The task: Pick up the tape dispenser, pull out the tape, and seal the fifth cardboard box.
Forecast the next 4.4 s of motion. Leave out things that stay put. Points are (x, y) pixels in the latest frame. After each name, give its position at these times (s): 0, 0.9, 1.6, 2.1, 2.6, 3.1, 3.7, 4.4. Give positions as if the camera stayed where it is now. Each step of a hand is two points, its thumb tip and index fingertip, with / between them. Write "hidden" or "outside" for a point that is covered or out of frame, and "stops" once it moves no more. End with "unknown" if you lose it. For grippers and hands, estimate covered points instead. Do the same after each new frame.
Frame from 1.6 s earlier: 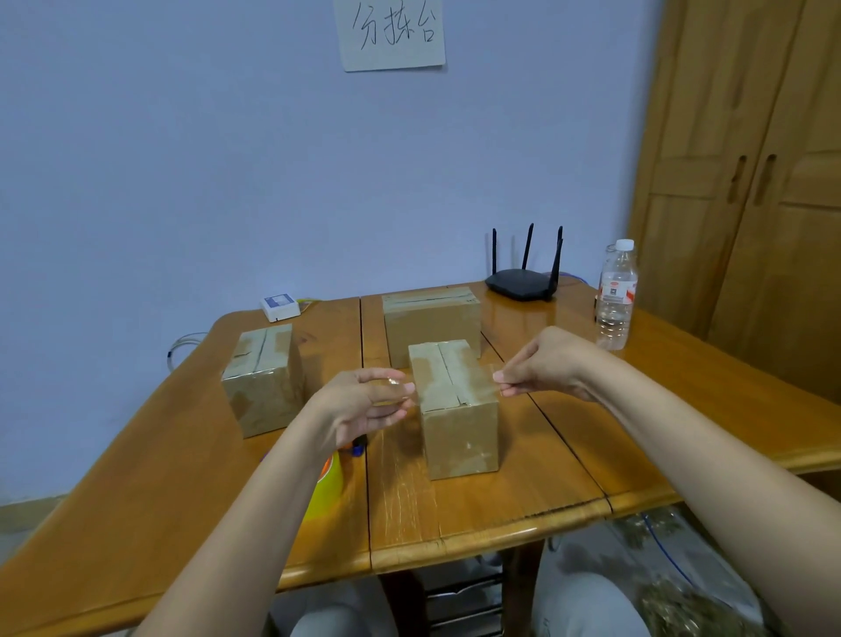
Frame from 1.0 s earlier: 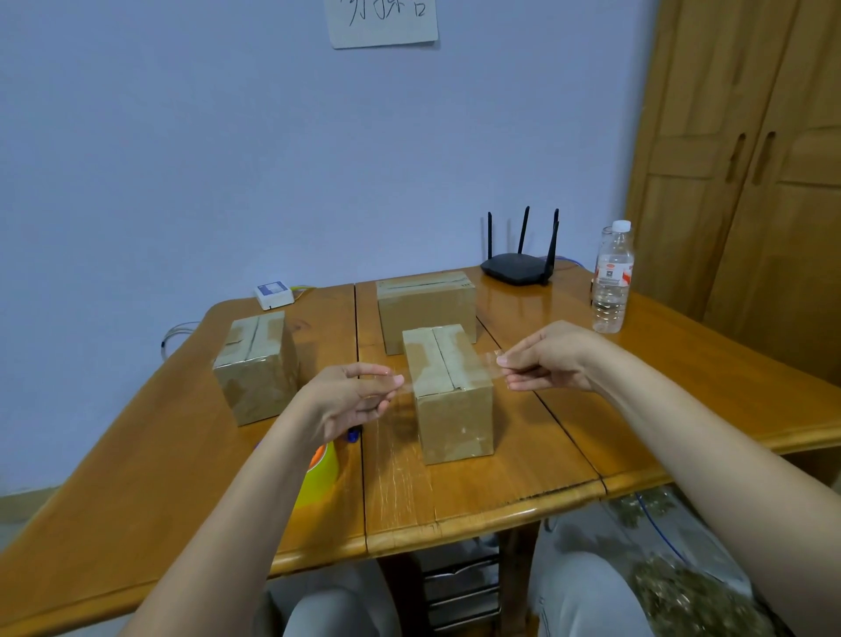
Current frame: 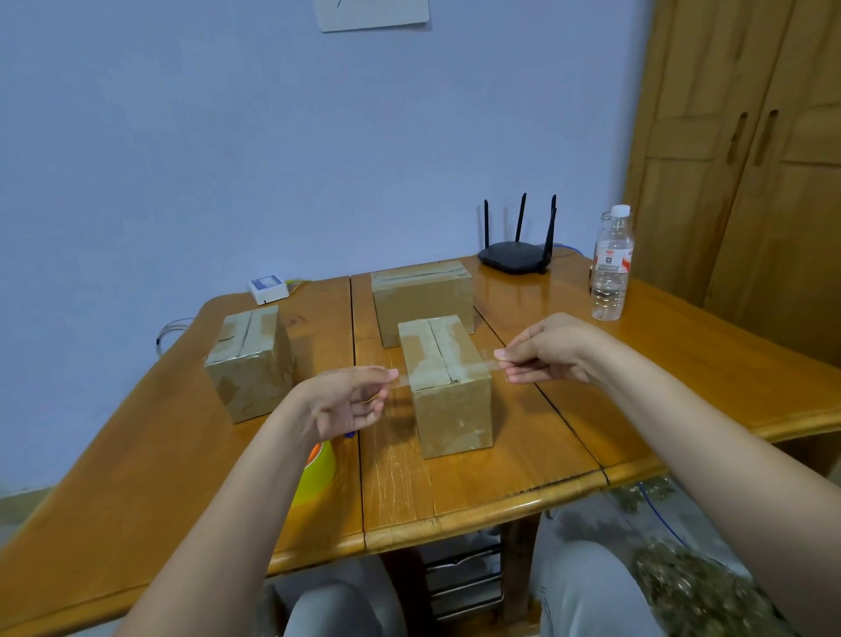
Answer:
left hand: (402, 376)/(398, 375) (401, 387)/(399, 386) (389, 376)/(376, 364) (430, 379)/(431, 365) (428, 392)/(425, 378) (404, 385)/(407, 370) (404, 409)/(392, 375) (397, 375)/(411, 371)
right hand: (496, 361)/(502, 361) (494, 372)/(498, 375) (442, 347)/(435, 348) (423, 381)/(422, 376) (440, 393)/(434, 372) (480, 382)/(482, 357) (483, 372)/(486, 355) (460, 360)/(460, 361)

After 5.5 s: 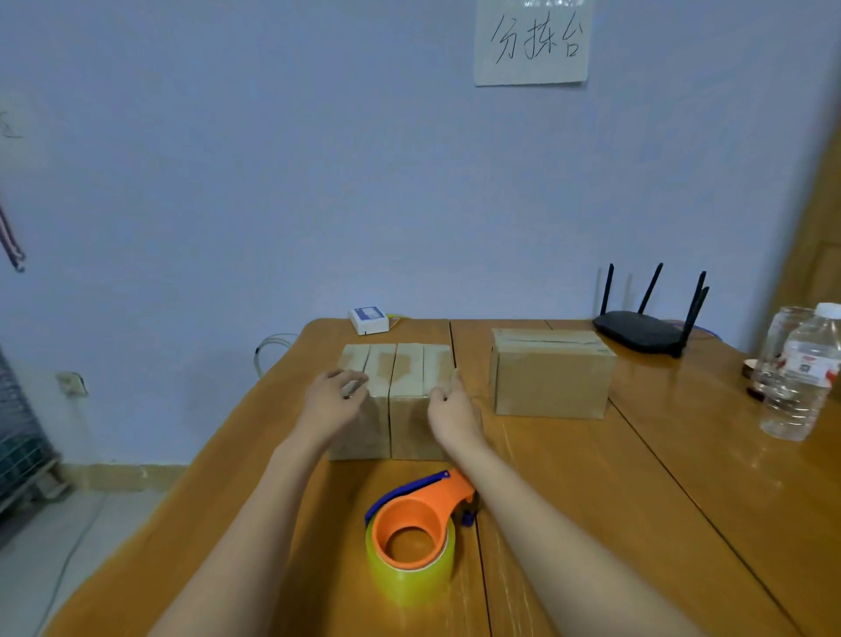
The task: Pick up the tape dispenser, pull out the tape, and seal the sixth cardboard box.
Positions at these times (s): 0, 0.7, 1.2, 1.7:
larger cardboard box: (552, 373) (550, 371) (566, 372) (626, 490)
left hand: (363, 386)/(370, 379) (509, 347)/(493, 327) (525, 341)/(505, 335) (579, 404)/(556, 364)
right hand: (443, 387)/(458, 366) (570, 343)/(590, 323) (635, 342)/(629, 362) (689, 482)/(698, 453)

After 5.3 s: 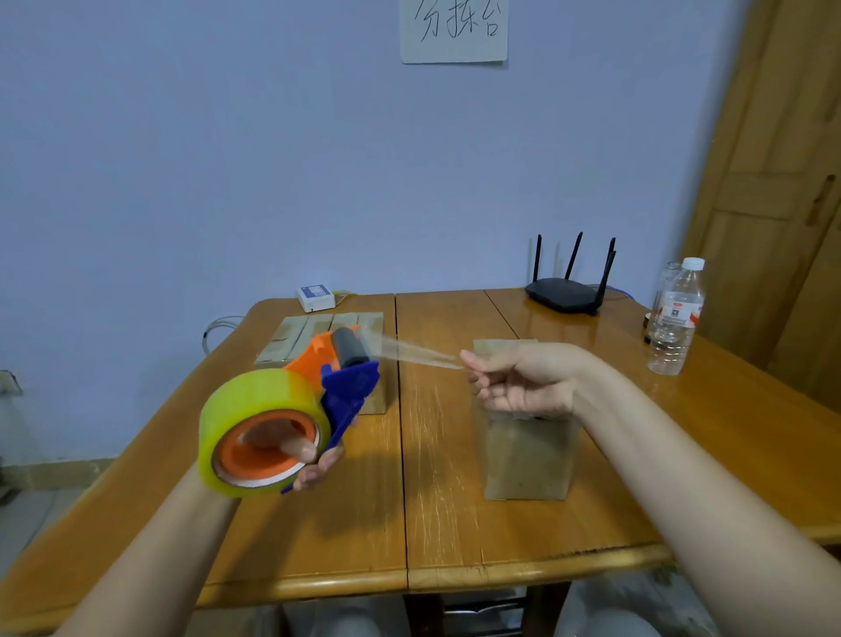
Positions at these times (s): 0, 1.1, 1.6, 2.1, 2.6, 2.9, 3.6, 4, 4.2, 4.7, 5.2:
orange and blue tape dispenser with yellow roll: hidden hidden hidden (340, 452) (340, 481) (372, 482) stops
strip of clear tape: (418, 353) (393, 327) (457, 374) (497, 367) (504, 366) (487, 362) (469, 364) (479, 389) (483, 399) (521, 391) (530, 384)
right hand: (459, 366)/(469, 368) (403, 357)/(404, 358) (452, 370)/(448, 365) (497, 340)/(497, 342) (501, 348)/(493, 327) (492, 344)/(476, 330) (530, 267)/(520, 293) (472, 407)/(472, 363) (502, 410)/(495, 391) (564, 380)/(567, 373) (582, 390)/(575, 379)

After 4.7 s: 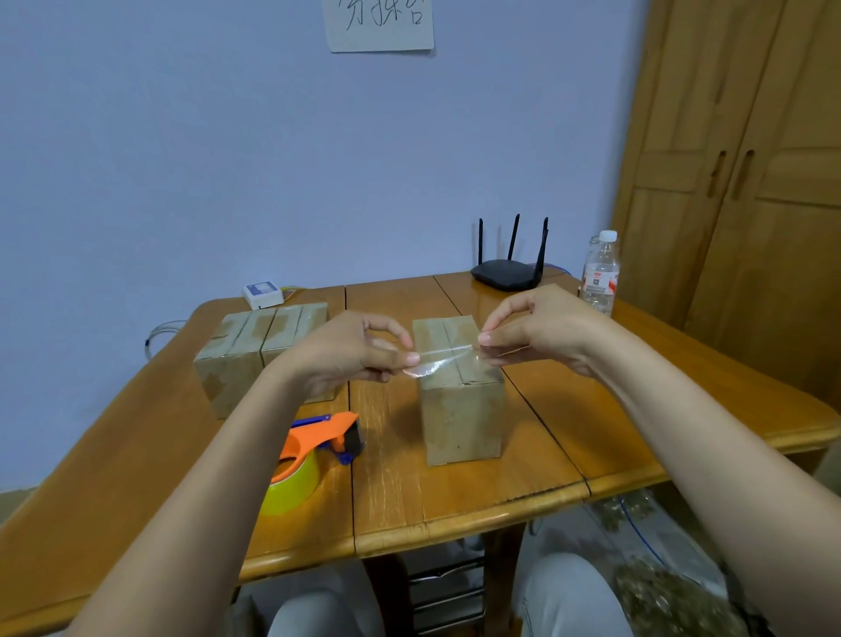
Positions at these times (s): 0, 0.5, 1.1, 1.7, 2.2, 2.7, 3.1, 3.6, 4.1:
strip of clear tape: (444, 359) (456, 353) (454, 373) (457, 378) (457, 380) (449, 380) (449, 380) (449, 381) (456, 382)
left hand: (419, 363)/(413, 351) (413, 365)/(418, 358) (412, 378)/(403, 372) (412, 381)/(403, 378) (411, 385)/(404, 380) (407, 379)/(397, 372) (446, 386)/(445, 374) (438, 397)/(440, 380) (438, 395)/(442, 378)
right hand: (481, 344)/(484, 338) (502, 354)/(496, 344) (501, 365)/(506, 358) (504, 377)/(507, 374) (503, 374)/(506, 373) (474, 345)/(469, 346) (445, 379)/(444, 375) (462, 394)/(456, 383) (484, 387)/(476, 372)

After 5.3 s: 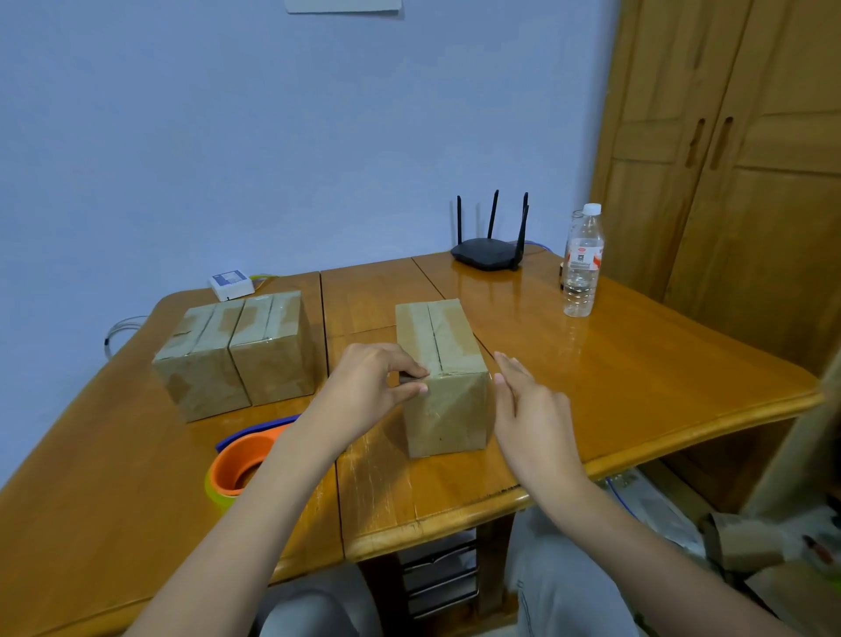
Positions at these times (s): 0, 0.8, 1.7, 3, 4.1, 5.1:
strip of clear tape: (445, 368) (423, 371) stops
left hand: (428, 384)/(429, 365) (377, 339)/(388, 328) (394, 384)/(384, 357) (399, 384)/(382, 352) (396, 381)/(402, 360) (396, 382)/(395, 366)
right hand: (496, 375)/(498, 349) (490, 365)/(493, 339) (416, 352)/(409, 336) (421, 352)/(411, 337) stops

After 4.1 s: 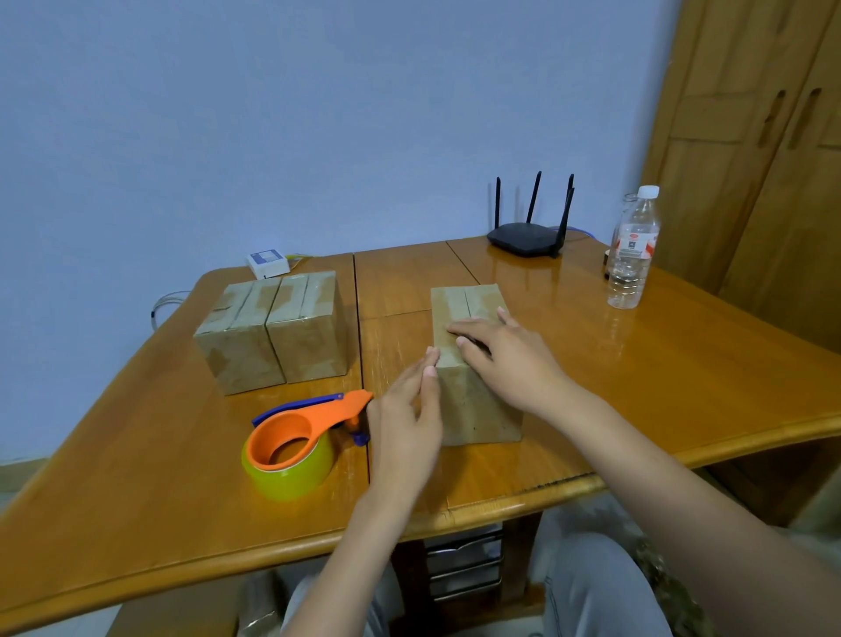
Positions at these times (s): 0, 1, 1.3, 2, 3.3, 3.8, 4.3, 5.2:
strip of clear tape: (459, 357) (459, 357) (459, 357) (459, 357) (482, 358) hidden hidden hidden
left hand: (432, 367)/(439, 345) (433, 367)/(432, 351) (430, 370)/(429, 360) (442, 375)/(439, 366) (447, 375)/(454, 366) (492, 376)/(457, 350) (401, 333)/(400, 312) (464, 353)/(431, 323)
right hand: (460, 339)/(448, 325) (461, 339)/(447, 325) (461, 337)/(447, 324) (462, 336)/(446, 324) (509, 314)/(523, 307) (505, 316)/(509, 314) (483, 372)/(480, 307) (468, 347)/(480, 316)

